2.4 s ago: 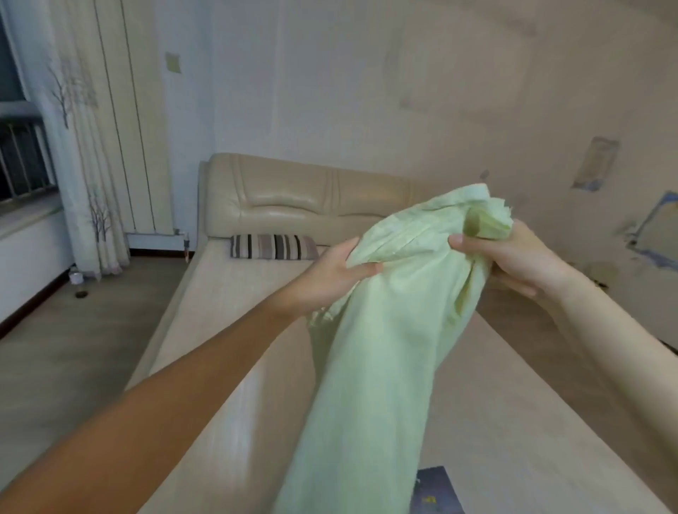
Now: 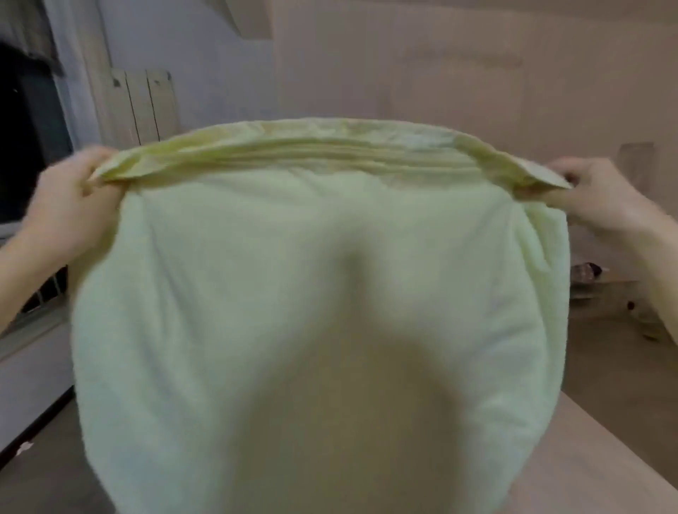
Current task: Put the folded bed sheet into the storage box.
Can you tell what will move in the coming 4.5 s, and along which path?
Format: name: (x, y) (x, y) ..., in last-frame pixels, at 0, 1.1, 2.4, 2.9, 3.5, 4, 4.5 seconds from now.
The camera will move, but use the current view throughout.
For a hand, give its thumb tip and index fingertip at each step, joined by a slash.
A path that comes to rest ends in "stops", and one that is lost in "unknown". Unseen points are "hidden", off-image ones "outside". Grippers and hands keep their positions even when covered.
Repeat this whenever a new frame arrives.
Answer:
pale yellow-green bed sheet: (323, 339) (323, 461) outside outside outside outside outside
left hand: (131, 183)/(138, 178) outside outside outside outside outside outside
right hand: (512, 190)/(515, 182) outside/(455, 498) outside outside outside outside outside

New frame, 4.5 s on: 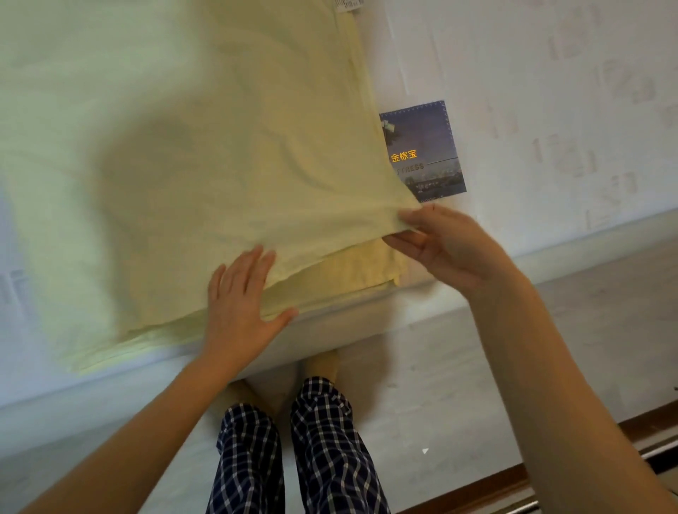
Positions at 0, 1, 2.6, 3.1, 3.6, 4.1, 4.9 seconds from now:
pale yellow-green bed sheet: (201, 138) (196, 145) (189, 170) (183, 167) (152, 141) (122, 82) (174, 158)
left hand: (291, 302)/(268, 255) (83, 342)/(96, 324) (45, 380)/(58, 367) (44, 388)/(62, 372) (275, 338)/(233, 278) (21, 367)/(37, 330) (45, 388)/(55, 358)
right hand: (396, 216)/(413, 219) (403, 253)/(404, 254) (394, 270)/(395, 269) (396, 277)/(401, 279) (363, 240)/(357, 234) (417, 184)/(392, 156) (390, 256)/(386, 257)

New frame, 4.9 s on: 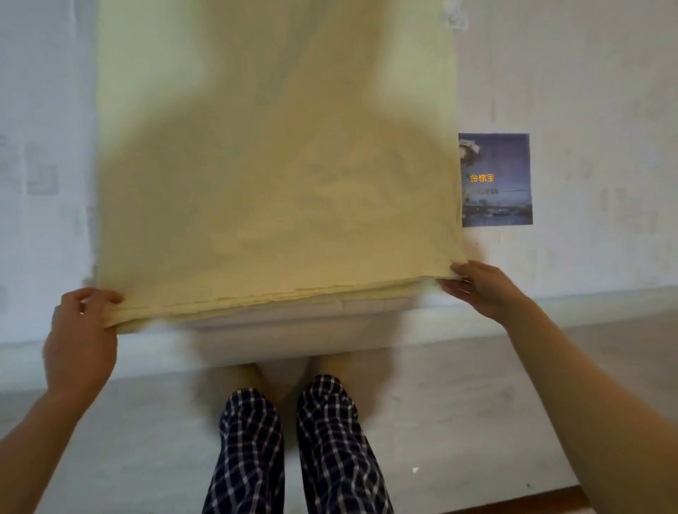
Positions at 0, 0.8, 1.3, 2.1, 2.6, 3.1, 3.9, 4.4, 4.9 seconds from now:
pale yellow-green bed sheet: (278, 132) (283, 126) (278, 47) hidden hidden hidden hidden hidden hidden
left hand: (99, 329)/(113, 302) (122, 316)/(121, 301) (16, 308)/(41, 290) unknown
right hand: (453, 271)/(449, 270) (451, 278)/(461, 279) (516, 275)/(518, 260) unknown

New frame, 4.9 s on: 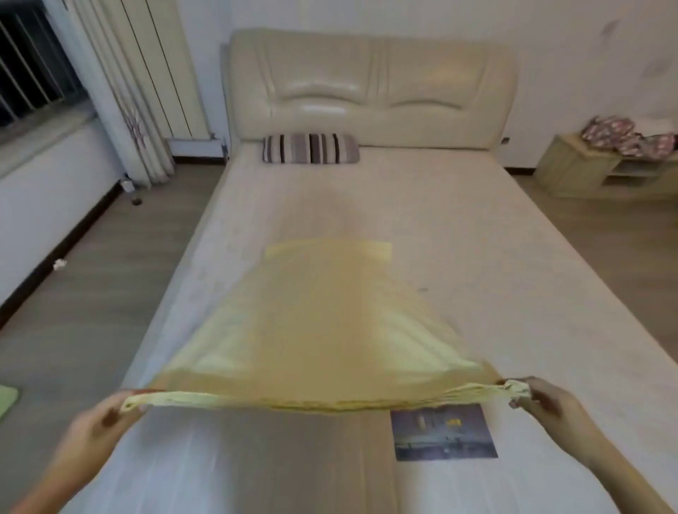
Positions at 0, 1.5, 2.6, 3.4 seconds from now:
pale yellow-green bed sheet: (326, 334) (326, 393) (321, 401) (324, 405)
left hand: (149, 407)/(152, 399) outside outside/(244, 494) (213, 401)/(221, 408)
right hand: (519, 400)/(508, 394) (432, 503)/(436, 510) outside/(426, 505) (424, 413)/(423, 418)

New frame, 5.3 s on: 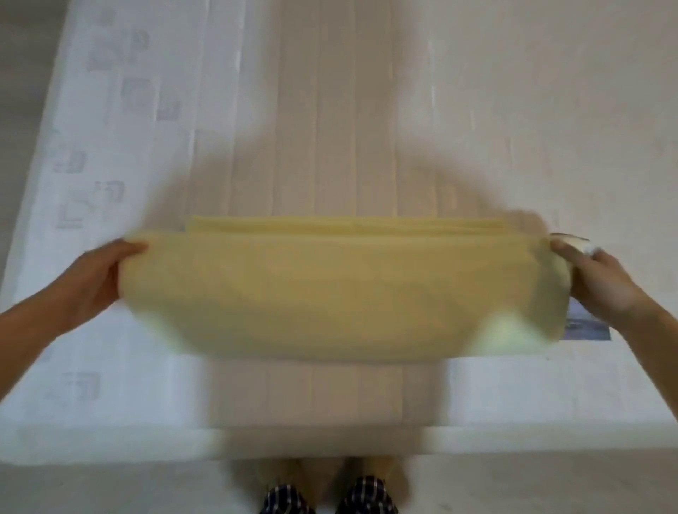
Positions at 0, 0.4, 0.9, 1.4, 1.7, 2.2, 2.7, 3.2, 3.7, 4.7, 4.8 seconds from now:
pale yellow-green bed sheet: (344, 286) (354, 275) (355, 278) (384, 310) hidden hidden (392, 209) (348, 294) (350, 253) (349, 276) (349, 277)
left hand: (143, 255)/(162, 257) (181, 264)/(179, 272) (190, 282)/(167, 290) (259, 260)/(263, 235) unknown
right hand: (551, 246)/(541, 244) (519, 258)/(525, 260) (465, 276)/(487, 250) (271, 285)/(148, 150) unknown

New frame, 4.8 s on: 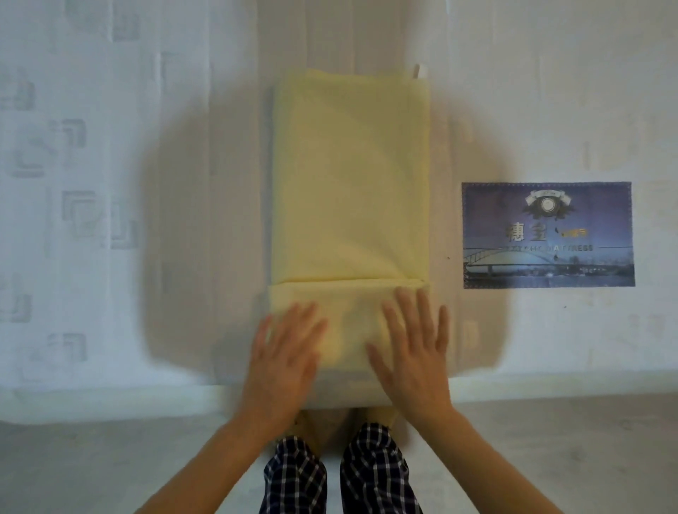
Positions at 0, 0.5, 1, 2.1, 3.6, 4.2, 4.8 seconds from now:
pale yellow-green bed sheet: (351, 223) (351, 221) (355, 238) (352, 237) (350, 264) (345, 256) (350, 254)
left hand: (319, 349)/(320, 312) (289, 362)/(300, 304) (269, 297)/(283, 291) (286, 272)/(262, 266) (266, 264)/(264, 259) (324, 247)/(305, 227) (289, 314)/(257, 317)
right hand: (368, 335)/(388, 294) (409, 368)/(400, 307) (442, 298)/(444, 296) (407, 265)/(434, 262) (418, 224)/(437, 205) (364, 251)/(384, 219) (437, 357)/(443, 337)

